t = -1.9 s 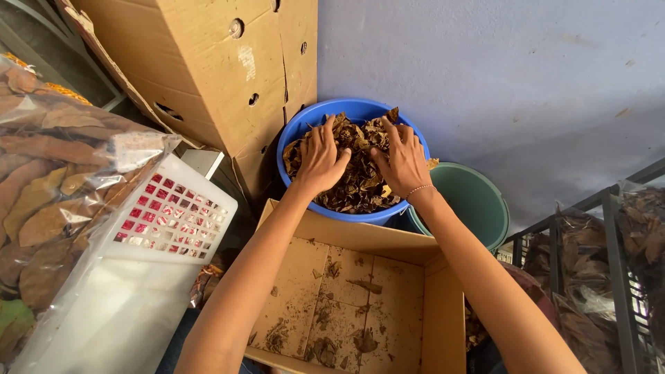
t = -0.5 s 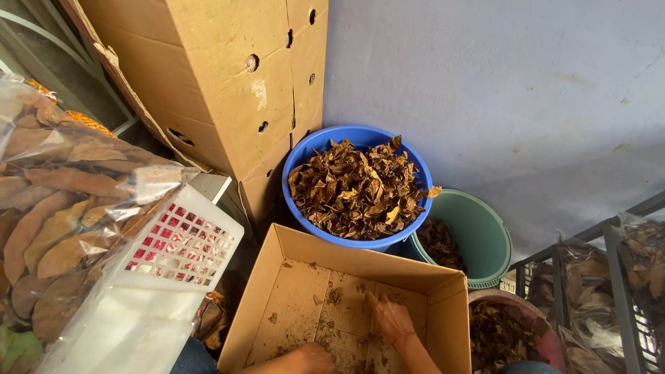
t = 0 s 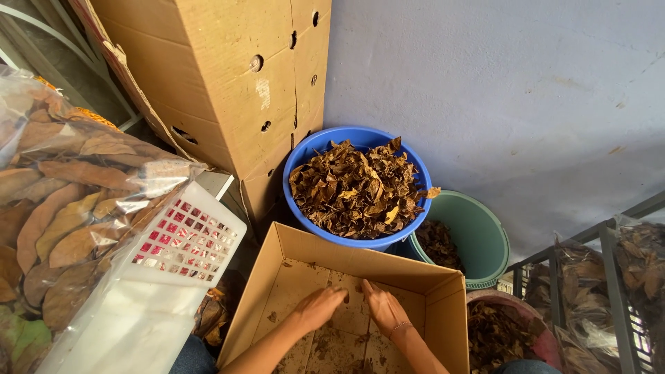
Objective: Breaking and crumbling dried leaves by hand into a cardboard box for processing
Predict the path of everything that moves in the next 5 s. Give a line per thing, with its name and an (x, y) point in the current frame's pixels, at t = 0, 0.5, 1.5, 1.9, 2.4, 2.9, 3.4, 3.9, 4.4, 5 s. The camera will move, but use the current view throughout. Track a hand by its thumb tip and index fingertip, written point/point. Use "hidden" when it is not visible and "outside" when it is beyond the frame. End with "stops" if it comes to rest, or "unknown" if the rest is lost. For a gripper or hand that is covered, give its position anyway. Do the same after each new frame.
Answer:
narrow dried leaf scrap: (359, 291) (357, 281) (359, 282) (367, 277) hidden hidden hidden hidden hidden hidden
broad dried leaf scrap: (361, 367) (361, 367) (361, 367) (361, 367) (361, 367) (361, 367) (361, 367) (361, 367) (361, 367) (356, 352)
left hand: (331, 298)/(336, 302) (344, 282)/(348, 260) (329, 273)/(340, 263) (341, 257)/(326, 266) (338, 174)/(334, 139) (336, 246)/(342, 247) (320, 305)/(336, 297) (327, 286)/(318, 295) (315, 280)/(312, 290) (328, 264)/(326, 271)
right hand: (371, 297)/(364, 282) (365, 281)/(363, 273) (364, 277)/(363, 279) (371, 265)/(371, 272) (403, 160)/(404, 153) (398, 251)/(400, 247) (368, 285)/(374, 279) (369, 304)/(376, 295) (368, 329)/(362, 316) (363, 359)/(359, 351)

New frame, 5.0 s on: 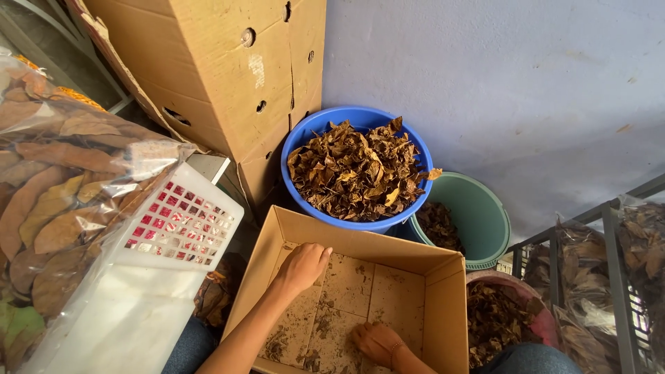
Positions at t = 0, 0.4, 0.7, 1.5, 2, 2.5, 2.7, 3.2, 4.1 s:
broad dried leaf scrap: (356, 336) (359, 303) (359, 268) hidden hidden hidden hidden hidden hidden
left hand: (328, 249)/(326, 256) (323, 256)/(326, 264) (331, 236)/(321, 258) (337, 224)/(334, 241) (350, 163)/(350, 121) (319, 254)/(316, 249) (314, 271)/(315, 275) (309, 283)/(300, 289) (312, 284)/(303, 291)
right hand: (363, 342)/(359, 334) (358, 305)/(356, 316) (360, 277)/(363, 284) (381, 222)/(377, 233) (380, 148)/(381, 121) (468, 258)/(473, 260) (484, 303)/(485, 292) (472, 339)/(489, 301) (514, 302)/(513, 284)

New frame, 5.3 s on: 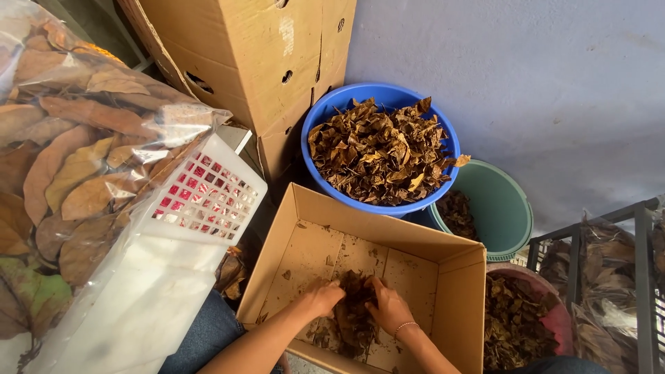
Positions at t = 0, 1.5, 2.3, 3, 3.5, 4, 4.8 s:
left hand: (323, 309)/(325, 302) (342, 256)/(333, 264) (346, 263)/(339, 268) (346, 249)/(360, 243) (360, 240)/(352, 254) (384, 156)/(364, 177) (324, 303)/(323, 291)
right hand: (374, 307)/(371, 280) (401, 276)/(395, 262) (371, 290)/(374, 288) (374, 290)/(381, 254) (390, 270)/(384, 253) (420, 166)/(413, 156) (418, 242)/(431, 224)

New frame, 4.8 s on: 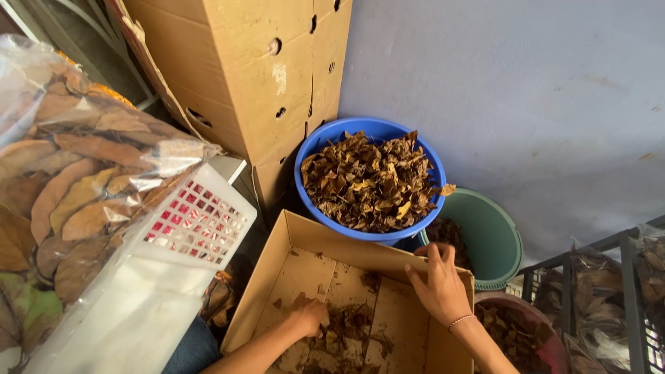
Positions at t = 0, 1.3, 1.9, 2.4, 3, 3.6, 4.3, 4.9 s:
left hand: (317, 332)/(316, 319) (350, 296)/(337, 300) (340, 291)/(340, 284) (347, 295)/(338, 295) (322, 298)/(339, 300) (347, 277)/(352, 278) (379, 183)/(371, 159) (317, 307)/(316, 307)
right hand: (408, 270)/(421, 252) outside/(372, 345) (372, 367)/(356, 347) (378, 353)/(374, 326) (369, 319)/(373, 314) (369, 298)/(368, 286) (409, 165)/(413, 152) (395, 262)/(398, 261)

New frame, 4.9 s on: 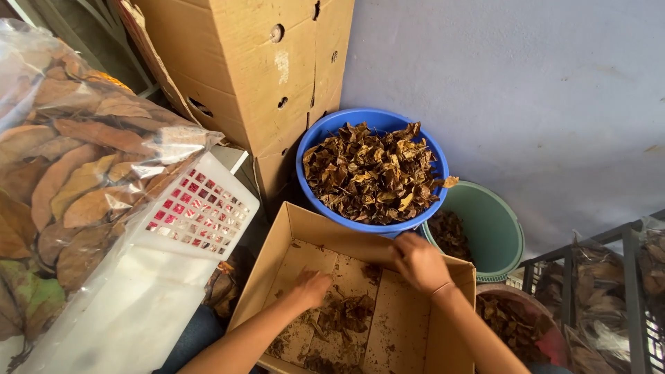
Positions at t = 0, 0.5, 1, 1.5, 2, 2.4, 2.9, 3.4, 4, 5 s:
left hand: (316, 294)/(315, 294) (320, 292)/(317, 305) (328, 295)/(316, 298) (313, 292)/(320, 292) (360, 191)/(344, 207) (357, 176)/(361, 150) (332, 322)/(319, 307) (334, 293)/(331, 297) (333, 307)/(341, 281) (342, 321)/(334, 321)
right hand: (394, 249)/(396, 248) (375, 320)/(365, 289) (373, 304)/(372, 299) (369, 272)/(372, 283) (394, 180)/(396, 201) (396, 161)/(408, 150) (384, 265)/(384, 258) (373, 298)/(371, 284) (373, 312)/(367, 297) (367, 309)/(370, 302)

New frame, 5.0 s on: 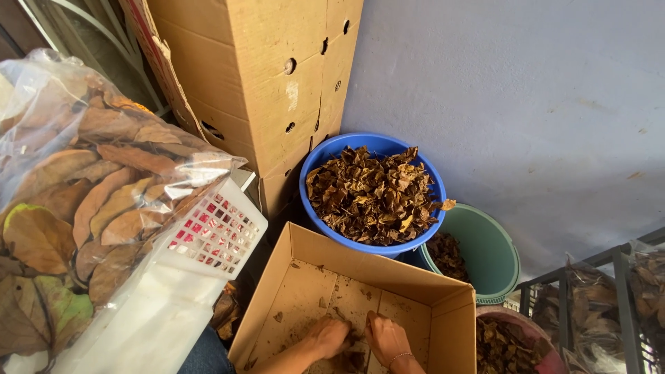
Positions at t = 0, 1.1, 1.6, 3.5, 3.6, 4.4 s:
left hand: (344, 342)/(337, 342) (378, 164)/(359, 153) (354, 251)/(353, 248) (317, 319)/(311, 327) (332, 318)/(322, 322) (363, 185)/(370, 146)
right hand: (370, 330)/(372, 323) (410, 168)/(415, 155) (415, 270)/(424, 273) (349, 358)/(350, 358) (350, 352)/(351, 349) (397, 169)/(405, 159)

